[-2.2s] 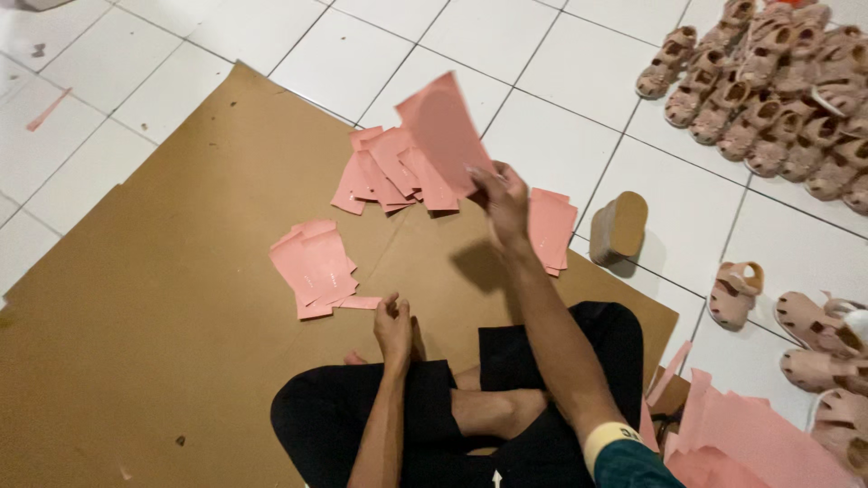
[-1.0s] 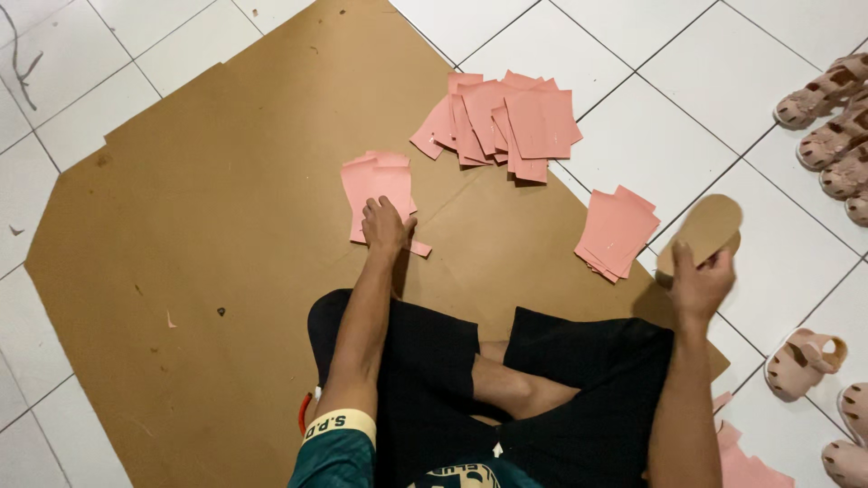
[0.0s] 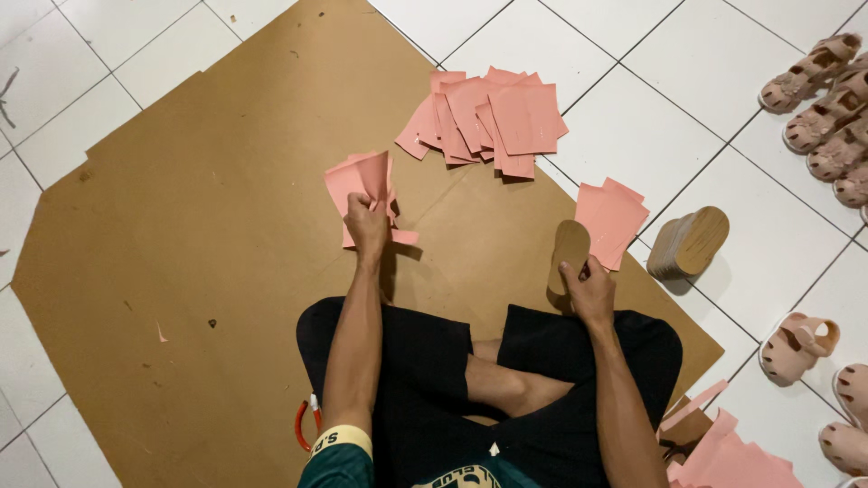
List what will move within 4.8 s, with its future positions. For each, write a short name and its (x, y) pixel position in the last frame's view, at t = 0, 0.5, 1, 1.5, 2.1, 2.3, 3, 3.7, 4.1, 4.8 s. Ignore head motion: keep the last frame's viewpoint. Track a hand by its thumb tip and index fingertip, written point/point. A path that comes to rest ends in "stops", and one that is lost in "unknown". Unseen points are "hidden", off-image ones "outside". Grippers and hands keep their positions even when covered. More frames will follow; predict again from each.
brown oval insole: (568, 258) (570, 261) (541, 257) (526, 261) (583, 240) (603, 251) (544, 246) (522, 252) stops
pink sheet: (374, 183) (451, 210) (502, 246) (502, 246) (525, 259) (521, 240) (513, 251) stops
left hand: (384, 195)/(375, 197) (450, 236)/(444, 228) (413, 248)/(402, 215) (482, 273)/(463, 240) (487, 259)/(487, 251) (486, 249)/(488, 241) (483, 293)/(485, 262) stops
right hand: (563, 265)/(574, 262) (559, 259)/(556, 254) (530, 256)/(542, 254) (526, 272)/(533, 260) (565, 247)/(572, 237) (596, 258)/(592, 253) (545, 243)/(545, 243) (525, 253)/(530, 245) stops

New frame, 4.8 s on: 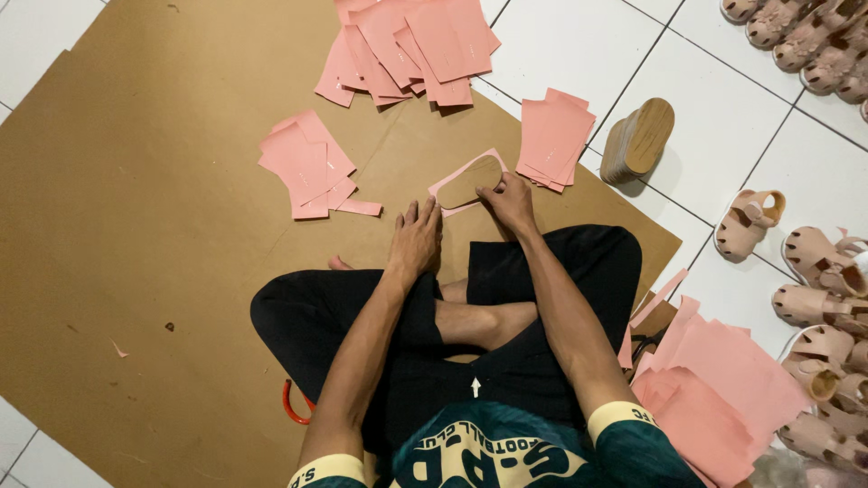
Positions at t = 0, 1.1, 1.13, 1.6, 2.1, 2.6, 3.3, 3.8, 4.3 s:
brown oval insole: (469, 183) (470, 183) (470, 183) (471, 185) (473, 140) (477, 33) (442, 150) (461, 180) (460, 190)
pink sheet: (467, 183) (470, 182) (470, 182) (471, 182) (455, 120) (487, 39) (458, 188) (475, 235) (472, 242)
left hand: (440, 235)/(437, 204) (436, 232)/(439, 202) (436, 233)/(439, 201) (459, 229)/(444, 199) (433, 167)/(442, 161) (429, 124)/(425, 96) (379, 179)/(341, 122) (462, 183)/(451, 136) (446, 188)/(447, 137)
right hand: (477, 186)/(482, 178) (496, 171)/(504, 178) (496, 170)/(504, 177) (495, 173)/(513, 162) (482, 171)/(484, 156) (499, 113)/(495, 101) (526, 102)/(528, 59) (502, 112)/(503, 89) (507, 123)/(503, 107)

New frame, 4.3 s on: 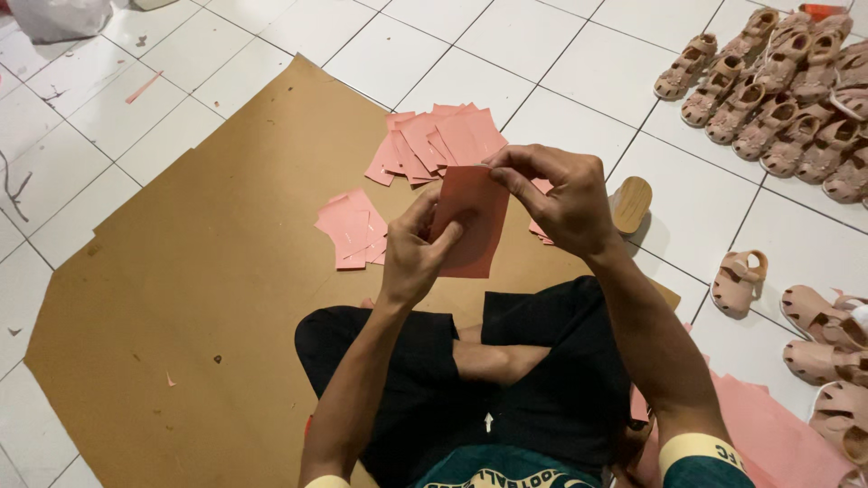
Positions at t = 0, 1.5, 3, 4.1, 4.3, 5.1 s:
brown oval insole: (469, 222) (448, 150) (465, 142) stops
pink sheet: (469, 221) (449, 178) (468, 128) stops
left hand: (459, 224)/(460, 189) (440, 210)/(440, 200) (458, 210)/(452, 187) (460, 207)/(456, 197) (459, 207)/(455, 198) (465, 211)/(457, 198)
right hand: (498, 173)/(495, 163) (480, 157)/(493, 138) (509, 80)/(507, 72) (504, 69)/(506, 67) (499, 72)/(503, 72) (506, 75)/(508, 72)

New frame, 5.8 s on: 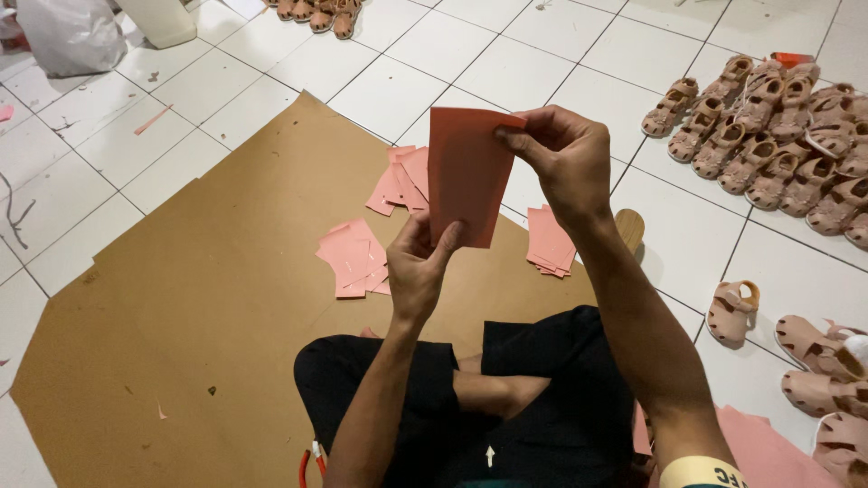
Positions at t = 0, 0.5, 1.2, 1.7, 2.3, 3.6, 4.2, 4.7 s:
pink sheet: (469, 176) (475, 185) (461, 177) (470, 173) (463, 175) (474, 279) (481, 283) (479, 284)
left hand: (459, 230)/(449, 203) (464, 241)/(460, 216) (413, 195)/(438, 186) (435, 219)/(443, 212) (429, 221)/(439, 218) (464, 283)/(475, 259) (477, 327)/(471, 293) (488, 325)/(468, 301)
right hand: (505, 132)/(507, 126) (507, 138)/(511, 134) (483, 188)/(478, 180) (496, 182)/(488, 174) (492, 220)/(488, 217) (554, 264)/(531, 259) (443, 317)/(457, 285) (508, 242)/(514, 234)

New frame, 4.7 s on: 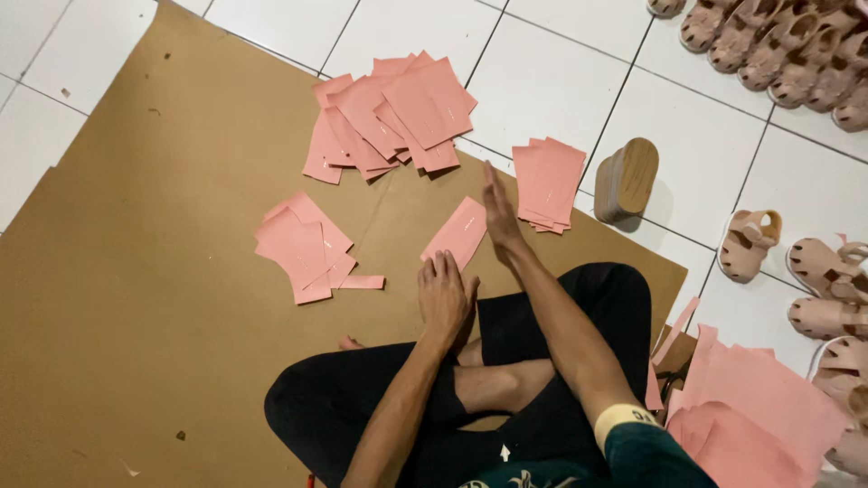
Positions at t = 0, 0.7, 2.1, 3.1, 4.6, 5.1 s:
pink sheet: (457, 235) (456, 239) (459, 224) (468, 227) (464, 224) (475, 202)
left hand: (474, 280)/(446, 255) (464, 279)/(449, 250) (448, 272)/(439, 246) (476, 310)/(466, 271) (480, 285)/(461, 258) (454, 240)/(454, 232)
right hand: (489, 189)/(492, 169) (451, 199)/(477, 164) (475, 260)/(473, 238) (436, 290)/(440, 243) (479, 205)/(492, 194) (530, 164)/(523, 142)

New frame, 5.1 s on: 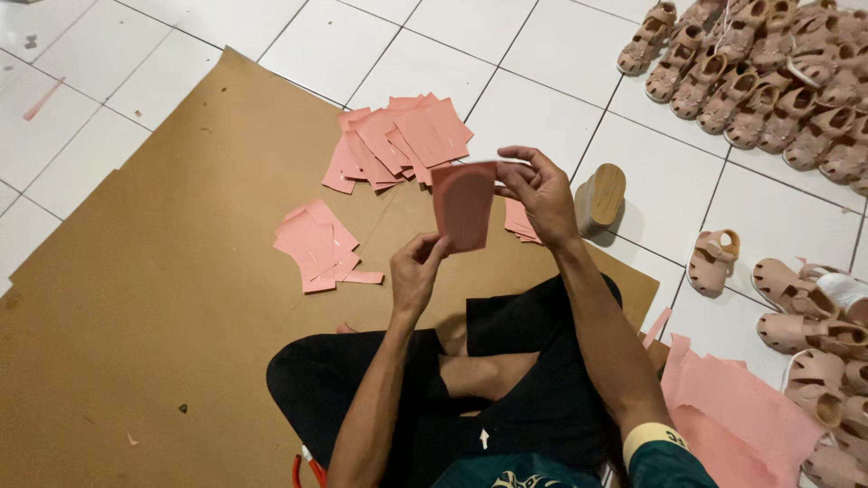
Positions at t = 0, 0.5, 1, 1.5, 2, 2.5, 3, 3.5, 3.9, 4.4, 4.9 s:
brown oval insole: (465, 210) (447, 165) (424, 218) (414, 235) (433, 246) (436, 239) (453, 230) hidden hidden hidden hidden
pink sheet: (464, 206) (444, 158) (417, 213) (403, 230) (424, 240) (426, 234) (450, 225) (459, 237) (454, 240) (444, 247) (446, 241)
left hand: (445, 240)/(446, 236) (435, 232)/(440, 221) (443, 246)/(431, 236) (429, 247)/(434, 249) (450, 264)/(452, 266) (440, 253)/(445, 264) (426, 230)/(430, 249) (465, 295)/(464, 260) (472, 298)/(457, 267) (441, 270)/(425, 258) (444, 284)/(433, 256)
right hand: (507, 172)/(503, 157) (475, 218)/(470, 210) (471, 245)/(475, 230) (453, 267)/(455, 251) (478, 257)/(472, 244) (480, 260)/(473, 235) (482, 247)/(478, 240) (427, 284)/(445, 244) (466, 207)/(462, 207) (437, 271)/(455, 241) (435, 257)/(455, 223)

